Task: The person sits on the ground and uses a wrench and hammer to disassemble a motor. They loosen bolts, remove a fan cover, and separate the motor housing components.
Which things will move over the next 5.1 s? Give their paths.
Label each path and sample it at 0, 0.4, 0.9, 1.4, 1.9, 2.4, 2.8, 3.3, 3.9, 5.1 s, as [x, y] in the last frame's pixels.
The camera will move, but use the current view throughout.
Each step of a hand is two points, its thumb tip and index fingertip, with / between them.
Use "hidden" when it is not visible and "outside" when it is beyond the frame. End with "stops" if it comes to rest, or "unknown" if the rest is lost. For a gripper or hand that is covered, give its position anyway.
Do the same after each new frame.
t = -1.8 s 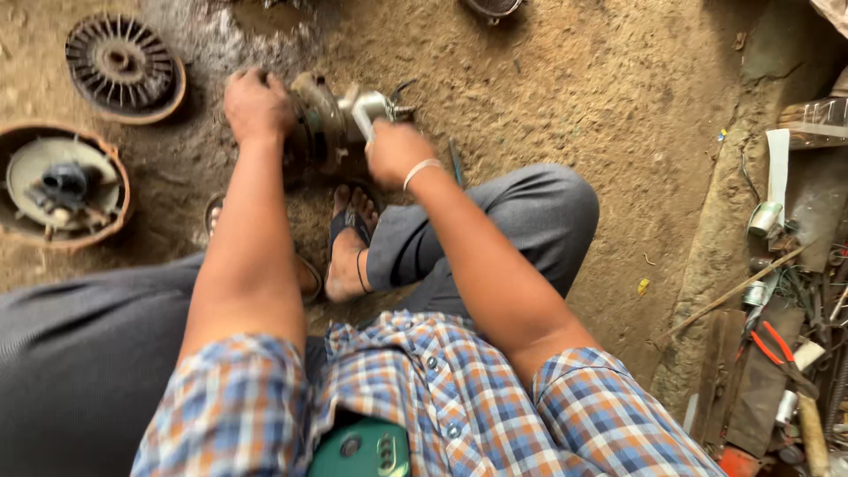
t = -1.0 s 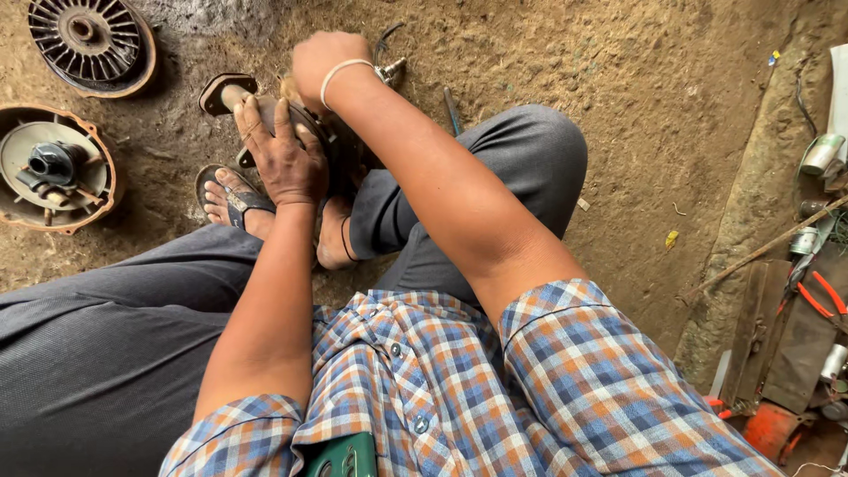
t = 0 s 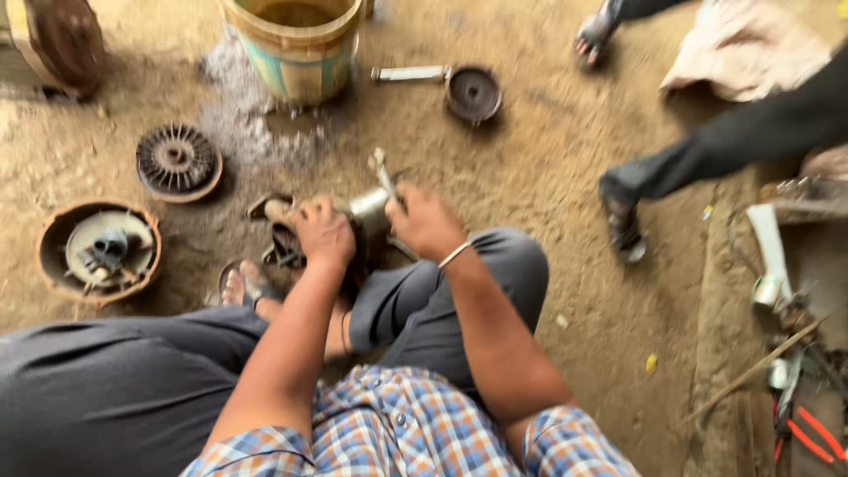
left hand: [341, 219]/[333, 207] [342, 214]/[331, 202] [340, 214]/[332, 200] [347, 217]/[335, 202] [347, 216]/[334, 202] [350, 217]/[340, 206] [352, 221]/[342, 210] [347, 217]/[340, 208] [345, 223]/[330, 205] [314, 211]/[314, 207]
right hand: [389, 205]/[395, 197] [391, 208]/[390, 209] [393, 207]/[394, 211] [392, 205]/[393, 205] [391, 205]/[391, 209] [387, 206]/[389, 210] [391, 205]/[391, 207] [389, 207]/[390, 208] [385, 210]/[389, 215] [384, 201]/[389, 197]

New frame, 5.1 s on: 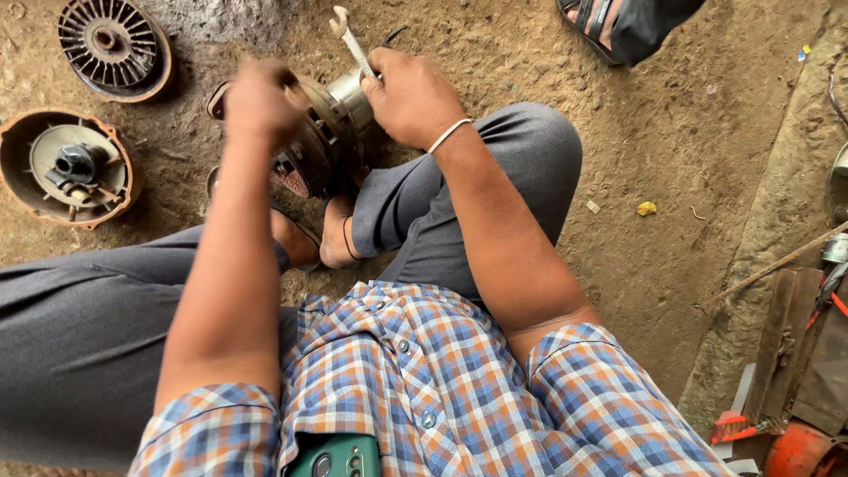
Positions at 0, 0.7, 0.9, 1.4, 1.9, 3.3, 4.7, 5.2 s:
rusty pump housing with silver motor rotor: [310, 127] [308, 128] [307, 129] [309, 120] [274, 65] [305, 108] [284, 119] [286, 108]
silver open-ended wrench: [359, 56] [347, 27] [324, 59] [343, 66] [342, 72] [325, 109] [317, 69] [317, 70]
left hand: [292, 101]/[291, 94] [216, 54]/[162, 47] [213, 62]/[185, 93] [242, 51]/[249, 95] [266, 46]/[247, 47] [284, 137]/[291, 88] [250, 156]/[193, 129] [289, 109]/[290, 92]
right hand: [367, 81]/[374, 74] [325, 41]/[345, 59] [301, 52]/[323, 62] [319, 67]/[347, 79] [319, 50]/[331, 64] [334, 90]/[340, 84] [307, 88]/[306, 70] [306, 82]/[299, 69]

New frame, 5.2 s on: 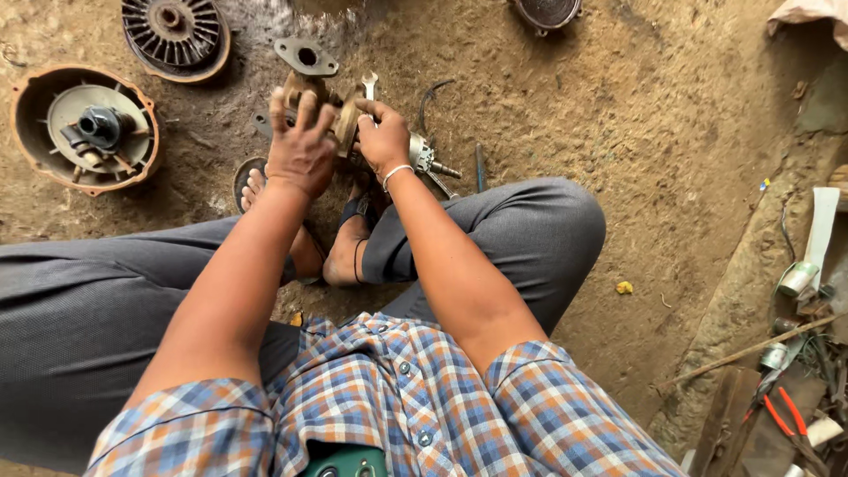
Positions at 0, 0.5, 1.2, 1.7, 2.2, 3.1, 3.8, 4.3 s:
rusty pump housing with silver motor rotor: [337, 126] [336, 129] [334, 134] [321, 130] [336, 137] [356, 141] [359, 136] [366, 142]
silver open-ended wrench: [370, 98] [363, 102] [360, 107] [357, 108] [354, 131] [348, 170] [345, 153] hidden
left hand: [332, 126]/[337, 111] [322, 139]/[321, 132] [323, 142]/[323, 140] [298, 155]/[245, 146] [344, 142]/[335, 158] [351, 200]/[336, 174] [362, 171]/[350, 167] [352, 175]/[350, 174]
right hand: [357, 106]/[352, 92] [349, 112]/[344, 96] [344, 122]/[341, 101] [344, 118]/[351, 82] [320, 177]/[314, 163] [359, 141]/[374, 131] [353, 140]/[376, 130] [382, 105]/[400, 105]

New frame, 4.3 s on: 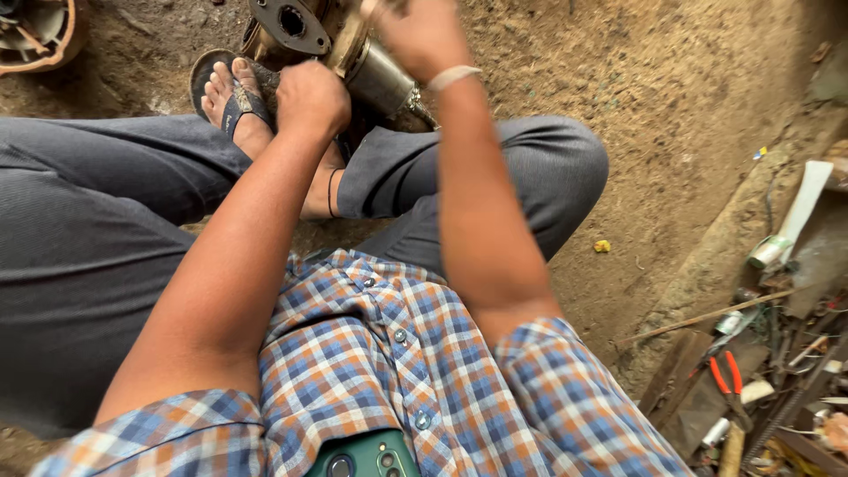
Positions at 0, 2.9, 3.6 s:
rusty pump housing with silver motor rotor: [339, 46] hidden [316, 32]
silver open-ended wrench: hidden [330, 72] [325, 54]
right hand: outside/[384, 3] [335, 77]/[352, 68] [333, 33]/[342, 31]

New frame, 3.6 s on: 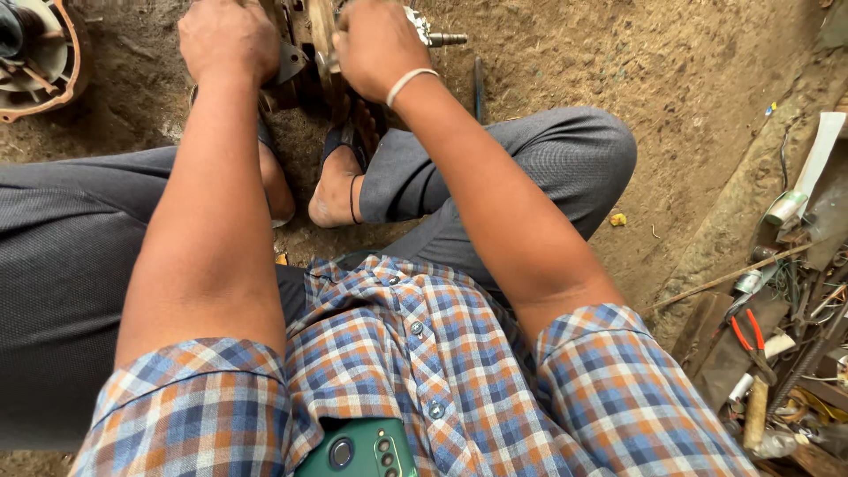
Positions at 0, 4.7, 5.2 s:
silver open-ended wrench: [333, 61] [320, 69] [339, 96]
left hand: outside/[229, 15] outside/[245, 16] outside/[251, 22]
right hand: [339, 39]/[347, 35] [342, 102]/[345, 96] [357, 108]/[371, 98]

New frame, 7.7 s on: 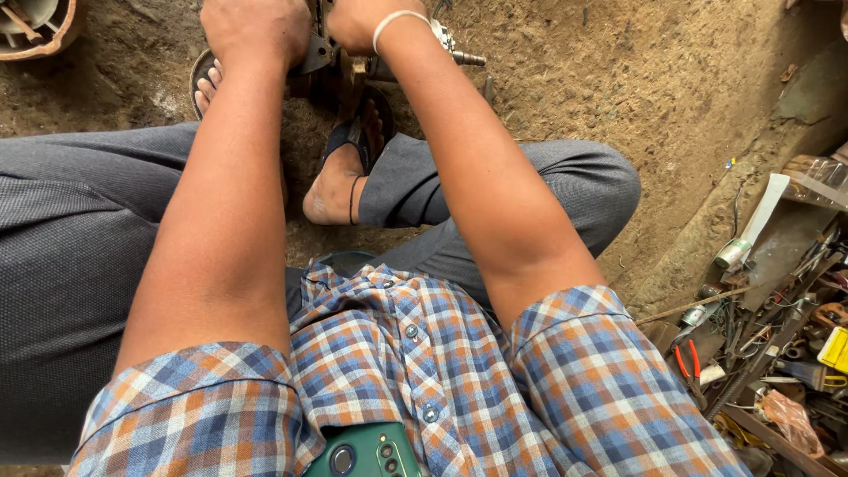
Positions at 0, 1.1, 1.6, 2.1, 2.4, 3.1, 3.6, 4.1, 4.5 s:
rusty pump housing with silver motor rotor: [338, 46] [337, 42] [348, 30] [348, 32] [341, 35] [351, 33] [347, 27] [366, 42] [379, 52]
silver open-ended wrench: [330, 37] [338, 50] [338, 55] [364, 91] [344, 49] [358, 86] [338, 59] [383, 105] [427, 43]
right hand: [355, 28]/[360, 31] [356, 13]/[363, 12] [357, 89]/[361, 82] [372, 81]/[387, 70] [356, 23]/[370, 24] [371, 114]/[385, 110] [361, 89]/[367, 81] [394, 136]/[406, 129] [428, 59]/[433, 50]

